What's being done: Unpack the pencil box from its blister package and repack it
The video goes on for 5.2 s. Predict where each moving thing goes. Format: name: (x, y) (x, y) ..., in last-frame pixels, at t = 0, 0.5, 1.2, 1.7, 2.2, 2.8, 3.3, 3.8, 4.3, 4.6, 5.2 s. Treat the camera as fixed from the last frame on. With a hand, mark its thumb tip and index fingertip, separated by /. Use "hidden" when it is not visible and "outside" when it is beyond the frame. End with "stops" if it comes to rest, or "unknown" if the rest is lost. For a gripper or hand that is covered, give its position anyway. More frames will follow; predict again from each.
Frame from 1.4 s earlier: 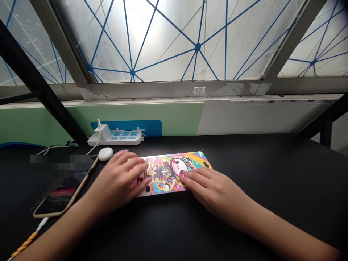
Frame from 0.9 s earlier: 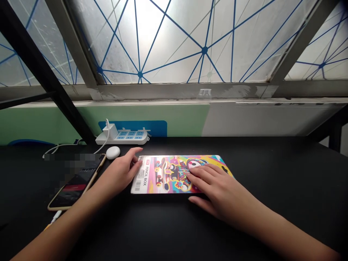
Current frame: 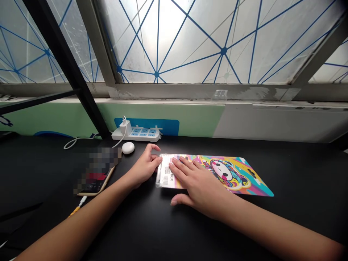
colorful cartoon backing card: (209, 174) (269, 184) (246, 223) (206, 197) stops
clear plastic blister tray: (204, 176) (188, 169) (195, 168) (199, 163) stops
green cartoon pencil box: hidden (180, 167) (189, 166) (193, 162) (195, 162) (192, 162) (188, 161) (211, 202) (208, 203) (210, 203) (213, 204)
left hand: (164, 157)/(160, 152) (151, 153)/(149, 151) (154, 154)/(156, 152) (160, 157)/(162, 148) (171, 168)/(171, 155) (172, 169)/(170, 151) (166, 164)/(165, 146) (158, 201)/(183, 196) (164, 221)/(166, 182) (162, 219)/(165, 178) (165, 215)/(165, 179)
right hand: (170, 203)/(169, 165) (234, 187)/(220, 168) (207, 255)/(186, 239) (166, 212)/(160, 192) (178, 192)/(174, 192) (209, 170)/(206, 157) (213, 166)/(214, 157) (264, 218)/(255, 214) (239, 229)/(236, 198) (250, 217)/(237, 194) (280, 215)/(243, 190)

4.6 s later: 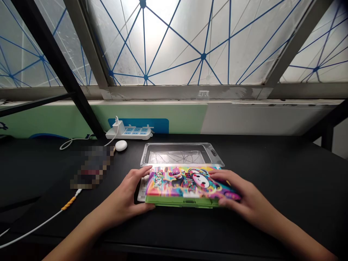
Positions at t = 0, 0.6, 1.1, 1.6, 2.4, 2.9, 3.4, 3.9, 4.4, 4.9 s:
green cartoon pencil box: (189, 186) (190, 186) (186, 184) (188, 185) (187, 181) (187, 181) (183, 181) (188, 183) (187, 181) (181, 143)
left hand: (149, 203)/(151, 168) (150, 198)/(152, 169) (148, 186)/(156, 177) (150, 188)/(154, 174) (149, 195)/(148, 161) (149, 196)/(150, 162) (144, 180)/(153, 169) (150, 190)/(153, 168) (151, 193)/(146, 161) (164, 154)/(154, 131)
right hand: (219, 195)/(213, 178) (238, 189)/(218, 175) (217, 183)/(211, 178) (216, 185)/(221, 193) (180, 174)/(181, 172) (181, 171)/(182, 173) (183, 181)/(184, 181) (226, 227)/(221, 170) (216, 194)/(216, 166) (205, 156)/(206, 139)

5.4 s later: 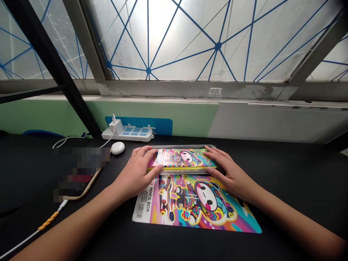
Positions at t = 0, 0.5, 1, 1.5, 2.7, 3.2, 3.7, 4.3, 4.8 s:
colorful cartoon backing card: (193, 201) (191, 199) (204, 222) (248, 204) (263, 184) (260, 187) (254, 188) (239, 186) (209, 180)
clear plastic blister tray: (185, 161) (187, 159) (180, 156) (177, 163) (178, 172) (178, 172) (190, 179) (177, 182) (172, 183)
green cartoon pencil box: (182, 159) (184, 158) (176, 155) (174, 163) (171, 168) (169, 167) (181, 175) (177, 178) (150, 173)
left hand: (162, 164)/(158, 151) (161, 169)/(166, 154) (165, 171)/(166, 148) (158, 174)/(167, 161) (159, 168)/(162, 157) (144, 143)/(145, 140) (148, 154)/(152, 148) (139, 150)/(150, 147) (137, 147)/(146, 145)
right hand: (209, 168)/(204, 152) (201, 213)/(192, 192) (195, 202)/(198, 189) (224, 170)/(236, 177) (234, 163)/(241, 169) (230, 164)/(238, 172) (225, 164)/(234, 173) (199, 159)/(198, 160) (174, 156)/(177, 157)

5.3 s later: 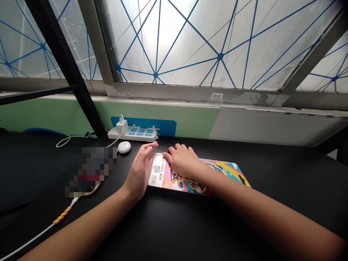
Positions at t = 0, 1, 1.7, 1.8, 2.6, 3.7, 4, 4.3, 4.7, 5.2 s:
colorful cartoon backing card: (197, 175) (197, 182) (201, 181) (200, 181) (194, 173) (196, 191) (193, 191) (195, 185) (195, 155) (198, 157)
clear plastic blister tray: (195, 176) hidden hidden hidden (194, 167) (195, 177) (194, 177) (194, 173) (194, 159) (198, 164)
green cartoon pencil box: hidden hidden hidden hidden (193, 165) (191, 174) (191, 174) (192, 170) (191, 159) (197, 165)
left hand: (150, 146)/(157, 145) (159, 155)/(156, 148) (162, 156)/(157, 149) (161, 155)/(157, 149) (151, 139)/(160, 138) (167, 191)/(173, 162) (168, 189)/(174, 161) (168, 166)/(166, 147) (164, 157)/(152, 132) (166, 166)/(167, 154)
right hand: (164, 153)/(168, 152) (224, 158)/(226, 167) (224, 157)/(229, 168) (224, 157)/(230, 168) (240, 190)/(252, 188) (220, 182)/(218, 167) (222, 193)/(211, 161) (219, 189)/(213, 158) (221, 183)/(222, 149) (229, 173)/(225, 163)

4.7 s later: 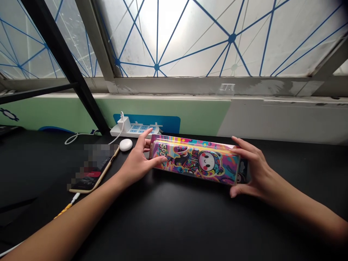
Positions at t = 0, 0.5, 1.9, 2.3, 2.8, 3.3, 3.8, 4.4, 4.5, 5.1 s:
colorful cartoon backing card: (198, 156) (202, 158) (214, 175) (211, 174) (213, 174) (258, 182) (256, 180) (270, 175) (286, 176) (200, 212)
clear plastic blister tray: (198, 160) (203, 166) hidden hidden (206, 176) (188, 170) (171, 164) (178, 167) (174, 164) (197, 164)
green cartoon pencil box: (195, 160) (201, 167) hidden hidden hidden (183, 166) (167, 161) (174, 164) (171, 161) (192, 160)
left hand: (165, 157)/(153, 129) (166, 167)/(168, 154) (167, 160)/(156, 171) (165, 156)/(156, 167) (165, 156)/(156, 166) (156, 154)/(146, 162) (144, 149)/(143, 145) (173, 171)/(174, 153) (170, 166)/(171, 152) (189, 163)/(190, 151)
right hand: (229, 188)/(232, 150) (239, 178)/(234, 165) (199, 203)/(186, 172) (163, 202)/(159, 163) (170, 212)/(163, 166) (214, 195)/(201, 168) (227, 186)/(206, 170) (244, 180)/(212, 166) (252, 176)/(219, 162) (148, 234)/(153, 203)

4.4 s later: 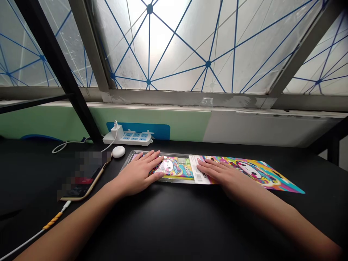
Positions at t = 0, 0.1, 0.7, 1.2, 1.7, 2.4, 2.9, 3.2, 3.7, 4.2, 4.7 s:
colorful cartoon backing card: (242, 173) (253, 172) (187, 209) (177, 197) (178, 197) (176, 193) stops
clear plastic blister tray: (166, 167) (162, 165) (182, 165) (175, 163) (176, 164) (179, 166) stops
green cartoon pencil box: (164, 167) (161, 165) (179, 163) (173, 162) (174, 163) (176, 165) (175, 164) (176, 164) (174, 163) (190, 188) (180, 208)
left hand: (163, 173)/(164, 158) (160, 169)/(161, 156) (177, 165)/(178, 155) (170, 165)/(173, 155) (168, 174)/(172, 156) (171, 169)/(174, 159) (173, 168)/(173, 159) (171, 163)/(168, 155) (167, 161)/(159, 154) (166, 198)/(174, 189) (152, 230)/(152, 191)
right hand: (222, 178)/(197, 167) (228, 173)/(203, 164) (140, 233)/(145, 204) (139, 219)/(139, 189) (141, 217)/(144, 190) (163, 179)/(170, 184) (182, 174)/(185, 161) (183, 174)/(188, 160) (186, 171)/(188, 160) (222, 199)/(216, 190) (208, 228)/(203, 212)

